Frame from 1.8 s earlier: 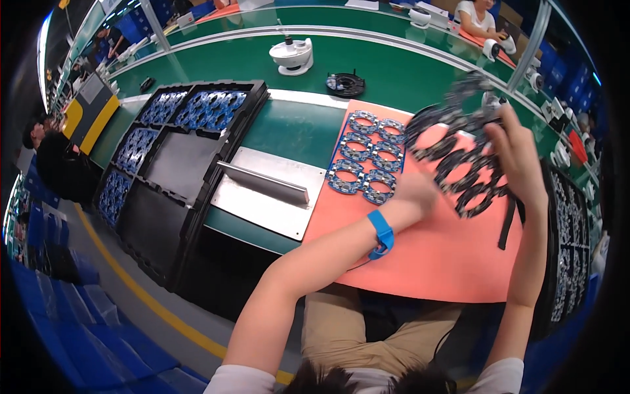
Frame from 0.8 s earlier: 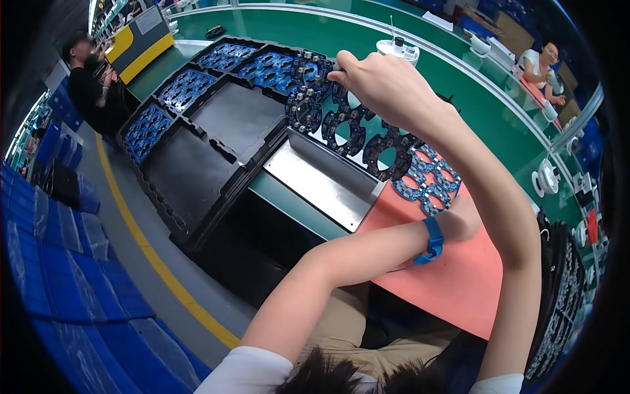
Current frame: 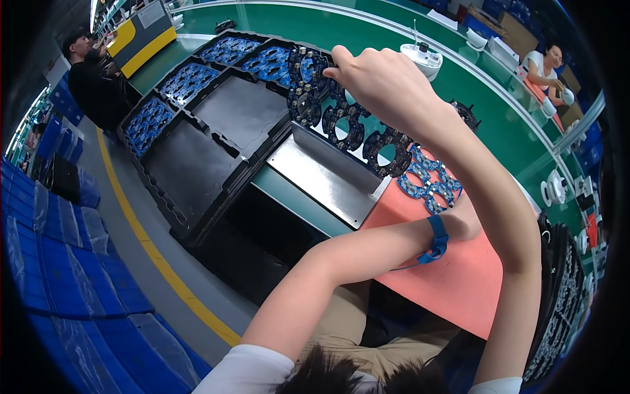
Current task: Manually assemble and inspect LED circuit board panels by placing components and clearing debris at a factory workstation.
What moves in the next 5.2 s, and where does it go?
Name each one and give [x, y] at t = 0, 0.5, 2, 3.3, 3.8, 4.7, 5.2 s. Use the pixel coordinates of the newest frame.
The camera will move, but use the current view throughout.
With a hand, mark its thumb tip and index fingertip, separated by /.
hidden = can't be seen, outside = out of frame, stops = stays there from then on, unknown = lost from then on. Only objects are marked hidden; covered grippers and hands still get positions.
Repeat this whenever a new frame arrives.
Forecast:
blue ring circuit board panel: [349, 113] [351, 114] [349, 115] [350, 116] [357, 129] [371, 123] [365, 126]
left hand: [502, 217]/[506, 207] [500, 209]/[509, 198] [497, 214]/[506, 202] [479, 230]/[488, 219] [483, 223]/[492, 214] [483, 220]/[488, 215] [475, 233]/[483, 226]
right hand: [327, 75]/[354, 66] [332, 71]/[357, 67] [318, 76]/[354, 75] [334, 72]/[338, 66] [369, 101]/[347, 76] [369, 108]/[373, 115] [372, 102]/[384, 111]

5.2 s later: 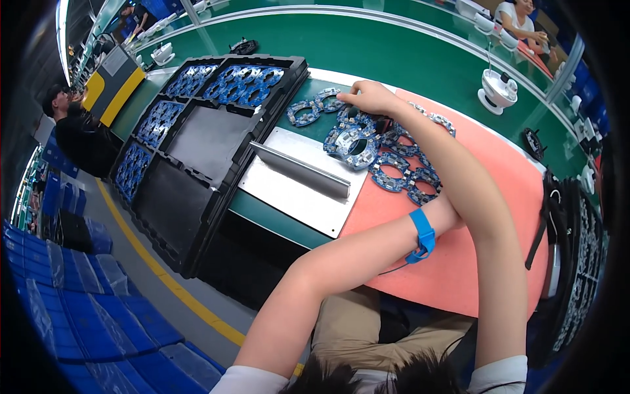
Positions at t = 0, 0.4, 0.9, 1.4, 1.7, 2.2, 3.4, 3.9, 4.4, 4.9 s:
stack of ring-shaped circuit boards: hidden [352, 140] [352, 140] [352, 140] [352, 140] [352, 140] [359, 106] [526, 200] [507, 302] [501, 341]
left hand: [477, 209]/[485, 200] [479, 214]/[487, 204] [466, 203]/[463, 201] [469, 200]/[459, 194] [472, 201]/[461, 194] [464, 200]/[458, 196] [458, 198]/[449, 191] [453, 138]/[461, 140] [478, 300]/[502, 277] [480, 354]/[489, 338]
right hand: [336, 97]/[354, 102] [337, 85]/[348, 84] [368, 196]/[355, 184] [465, 319]/[462, 315] [444, 331]/[448, 319] [466, 158]/[461, 156] [335, 132]/[354, 83] [496, 195]/[521, 148] [520, 294]/[516, 292] [522, 327]/[504, 331]

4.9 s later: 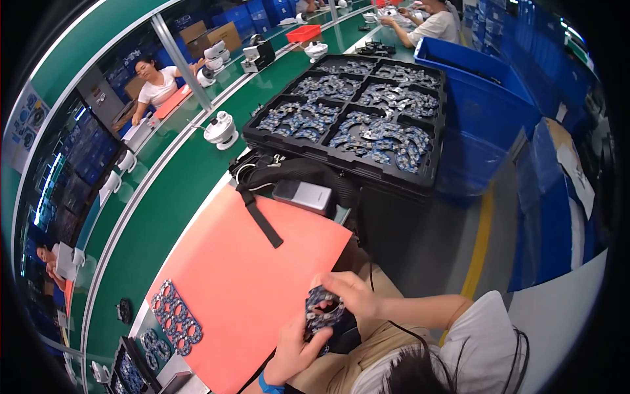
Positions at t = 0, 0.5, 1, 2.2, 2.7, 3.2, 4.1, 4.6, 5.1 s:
stack of ring-shaped circuit boards: [323, 309] [341, 281] [304, 265] [311, 271] [303, 269] [302, 290] [268, 218] [282, 224] [291, 227]
left hand: [334, 327]/[323, 313] [332, 301]/[337, 299] [325, 269]/[305, 251] [326, 273]/[310, 257] [315, 276]/[299, 254] [302, 277]/[292, 271] [292, 217]/[265, 216] [288, 234]/[277, 211] [295, 233]/[289, 219]
right hand: [322, 277]/[317, 301] [351, 297]/[344, 278] [377, 114]/[378, 97] [366, 96]/[372, 96] [361, 66]/[361, 67] [341, 58]/[349, 57] [300, 226]/[287, 217] [347, 64]/[351, 61] [346, 60]/[348, 55]

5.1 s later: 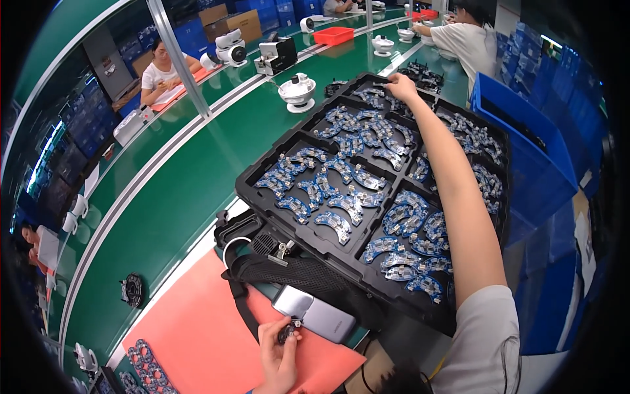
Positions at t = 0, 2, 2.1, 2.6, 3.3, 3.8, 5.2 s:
blue six-ring circuit board panel: [150, 368] [150, 368] [150, 368] [150, 368] [150, 365] [177, 348] [211, 369]
left hand: [292, 334]/[286, 318] [292, 346]/[280, 333] [289, 344]/[278, 332] [193, 360]/[174, 353] [126, 360]/[134, 355] [137, 347]/[148, 333] [156, 342]/[176, 337]
right hand: [385, 86]/[388, 79] [404, 91]/[401, 87] [377, 83]/[376, 82] [188, 321]/[182, 316] [163, 346]/[163, 338] [166, 304]/[159, 296] [180, 341]/[174, 336]

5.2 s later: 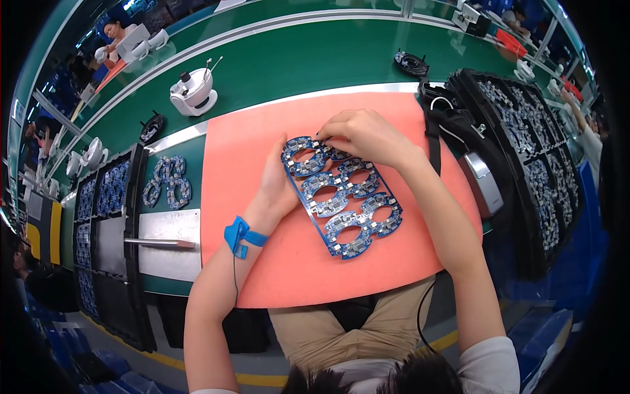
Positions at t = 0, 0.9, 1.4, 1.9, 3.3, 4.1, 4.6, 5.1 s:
blue six-ring circuit board panel: [341, 193] [341, 193] [344, 193] [343, 191] [346, 187] [341, 183] [332, 171] [330, 170]
left hand: [283, 135]/[319, 141] [285, 132]/[317, 134] [277, 127]/[320, 135] [273, 131]/[316, 137] [284, 135]/[318, 133] [284, 132]/[312, 132] [297, 150]/[310, 127] [287, 139]/[305, 123]
right hand: [332, 143]/[327, 137] [309, 148]/[303, 139] [299, 159]/[294, 149] [302, 159]/[298, 150] [344, 130]/[337, 124] [346, 127]/[340, 120] [351, 117]/[348, 112] [353, 127]/[351, 120]

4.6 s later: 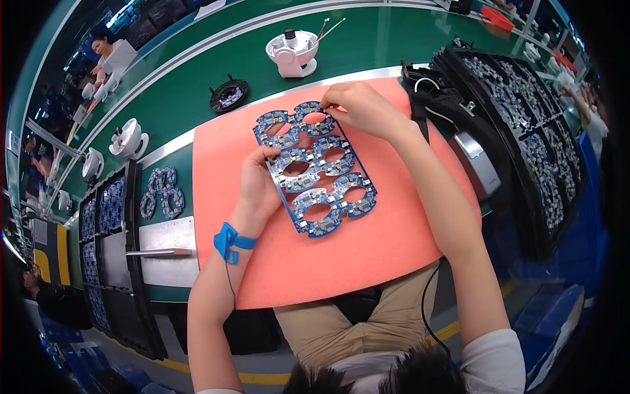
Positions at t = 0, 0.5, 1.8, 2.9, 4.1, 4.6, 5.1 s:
blue six-ring circuit board panel: [314, 166] [311, 166] [300, 159] [307, 150] [309, 147] [309, 146] [300, 141]
left hand: [277, 149]/[289, 124] [266, 139]/[284, 121] [253, 131]/[275, 117] [256, 133]/[282, 123] [265, 132]/[300, 130] [265, 133]/[295, 128] [254, 132]/[287, 127]
right hand: [331, 109]/[327, 104] [333, 119]/[331, 112] [300, 147]/[297, 139] [290, 137]/[291, 133] [297, 149]/[293, 141] [304, 141]/[306, 134] [313, 134]/[308, 126]

